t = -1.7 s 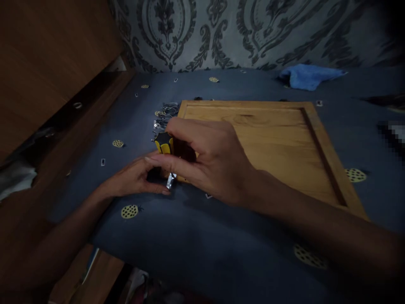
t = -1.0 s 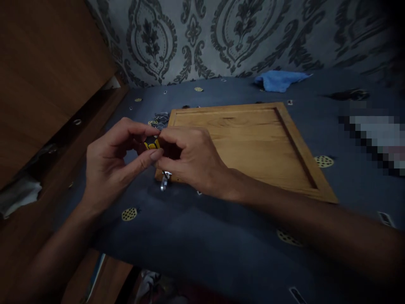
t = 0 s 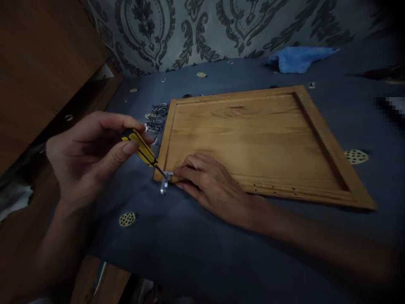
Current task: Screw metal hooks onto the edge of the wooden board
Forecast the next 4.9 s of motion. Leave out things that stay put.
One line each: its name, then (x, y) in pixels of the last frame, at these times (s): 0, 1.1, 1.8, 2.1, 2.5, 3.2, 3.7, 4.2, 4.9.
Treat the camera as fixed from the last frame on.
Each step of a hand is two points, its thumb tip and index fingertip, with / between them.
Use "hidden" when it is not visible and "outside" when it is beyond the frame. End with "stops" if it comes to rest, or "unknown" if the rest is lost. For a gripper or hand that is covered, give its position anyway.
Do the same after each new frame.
yellow and black screwdriver: (147, 154) (120, 145) (141, 155) (143, 154) (145, 154) (145, 156) (128, 146) (116, 140) (133, 146)
left hand: (141, 141)/(140, 123) (119, 135)/(101, 113) (143, 147)/(142, 123) (143, 146)/(143, 114) (159, 157)/(151, 120) (156, 157)/(156, 122) (140, 143)/(123, 104) (134, 143)/(109, 101) (146, 149)/(136, 111)

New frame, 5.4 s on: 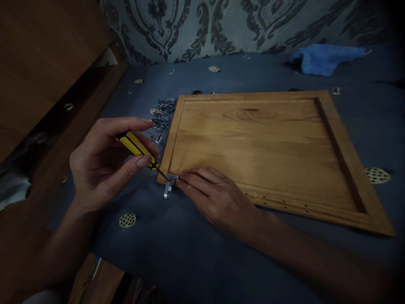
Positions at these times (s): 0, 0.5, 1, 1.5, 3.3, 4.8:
yellow and black screwdriver: (143, 155) (144, 155) (145, 154) (147, 156) hidden (227, 121)
right hand: (187, 189)/(176, 182) (187, 188)/(177, 183) (185, 188)/(177, 183) (186, 188)/(177, 183) (185, 189)/(177, 184) (189, 169)/(182, 172)

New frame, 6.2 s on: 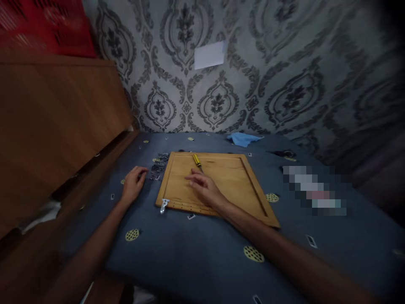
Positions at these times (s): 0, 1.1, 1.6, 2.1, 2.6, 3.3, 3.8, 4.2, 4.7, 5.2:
silver metal hook: hidden hidden hidden (154, 171) (160, 178) (154, 180) (158, 177) (173, 188) (173, 202) (173, 204)
left hand: (146, 171)/(149, 172) (152, 169)/(154, 168) (153, 169)/(153, 170) (154, 167)/(152, 171) (159, 173)/(156, 175) (148, 184)/(148, 181) (154, 180)/(154, 178) (161, 182)/(163, 180) (172, 220)/(177, 202) (174, 218)/(175, 204)
right hand: (184, 180)/(184, 175) (190, 183)/(187, 187) (190, 183)/(188, 187) (187, 185)/(184, 184) (166, 178)/(163, 181) (159, 182)/(160, 188) (159, 174)/(163, 182) (170, 193)/(173, 199) (169, 204)/(171, 216) (168, 204)/(170, 218)

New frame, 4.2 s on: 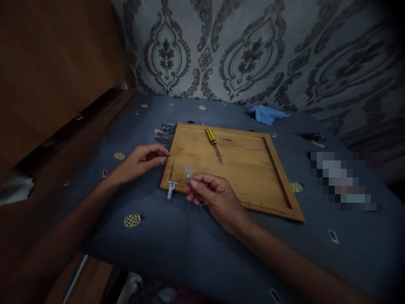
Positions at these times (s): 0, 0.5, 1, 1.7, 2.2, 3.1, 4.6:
silver metal hook: (188, 173) (186, 190) stops
left hand: (170, 162)/(170, 160) (183, 210)/(187, 187) (185, 207)/(184, 189) (183, 203)/(186, 188) (186, 202)/(188, 189) (186, 202)/(186, 188) (187, 202)/(182, 190)
right hand: (187, 182)/(185, 185) (184, 195)/(181, 204) (183, 194)/(180, 207) (195, 204)/(185, 191) (197, 204)/(184, 193) (197, 202)/(185, 193) (201, 200)/(191, 193)

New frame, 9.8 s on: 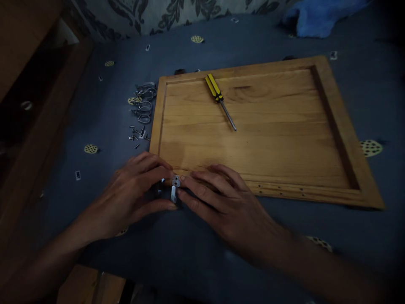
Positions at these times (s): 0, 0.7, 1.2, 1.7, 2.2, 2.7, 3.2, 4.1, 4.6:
left hand: (181, 201)/(175, 184) (180, 201)/(174, 185) (181, 203)/(174, 184) (180, 203)/(175, 185) (181, 203)/(174, 184) (180, 203)/(176, 182) (181, 204)/(176, 182) (131, 135)/(133, 139) (122, 134)/(132, 136)

